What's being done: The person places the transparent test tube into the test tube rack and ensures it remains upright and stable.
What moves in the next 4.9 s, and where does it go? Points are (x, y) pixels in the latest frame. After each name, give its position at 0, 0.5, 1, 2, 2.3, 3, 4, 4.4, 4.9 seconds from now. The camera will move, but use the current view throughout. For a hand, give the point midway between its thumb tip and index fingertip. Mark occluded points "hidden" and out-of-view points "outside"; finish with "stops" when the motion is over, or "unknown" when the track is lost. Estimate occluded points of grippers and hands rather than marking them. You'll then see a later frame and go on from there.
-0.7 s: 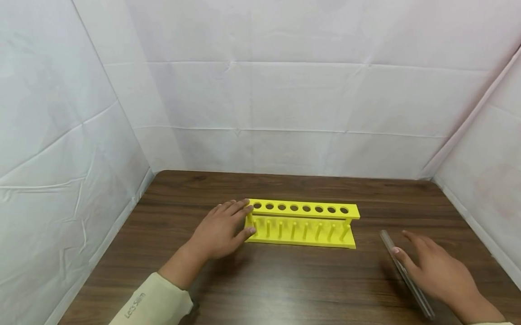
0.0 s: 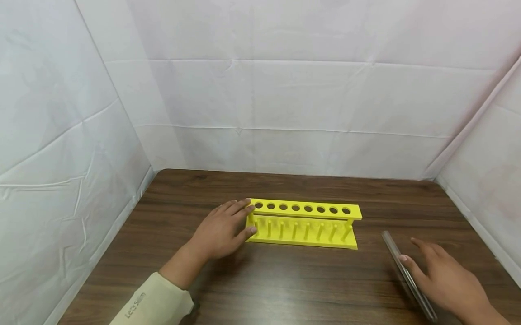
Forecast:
transparent test tube: (407, 273) (407, 273) (407, 273) (407, 273) (407, 273) (407, 273) (404, 268) (404, 263) (405, 256)
right hand: (395, 244) (399, 248) (405, 252) (407, 262) (404, 270) (402, 282) (400, 287) (402, 284) (402, 277)

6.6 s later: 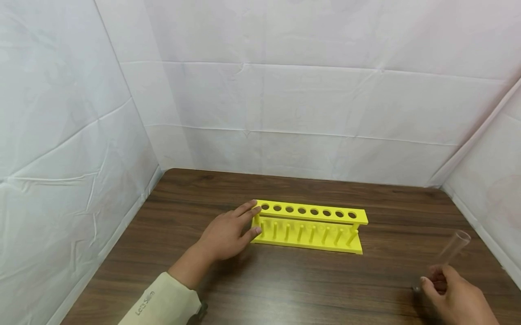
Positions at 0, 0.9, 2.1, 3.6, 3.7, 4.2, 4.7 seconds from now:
transparent test tube: (440, 262) (440, 252) (433, 243) (421, 233) (421, 233) (420, 230) (419, 227)
right hand: (413, 269) (411, 258) (404, 251) (391, 247) (391, 246) (390, 243) (390, 239)

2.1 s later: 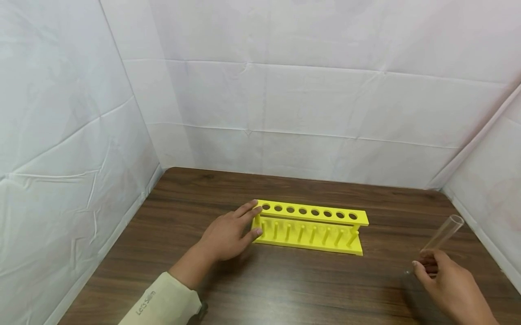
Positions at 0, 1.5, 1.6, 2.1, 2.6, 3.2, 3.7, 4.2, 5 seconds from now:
transparent test tube: (433, 245) (421, 235) (422, 235) (421, 232) (420, 229) (416, 225) (414, 222) (412, 219) (411, 215)
right hand: (404, 253) (391, 248) (392, 248) (391, 245) (390, 241) (387, 238) (386, 236) (383, 233) (383, 229)

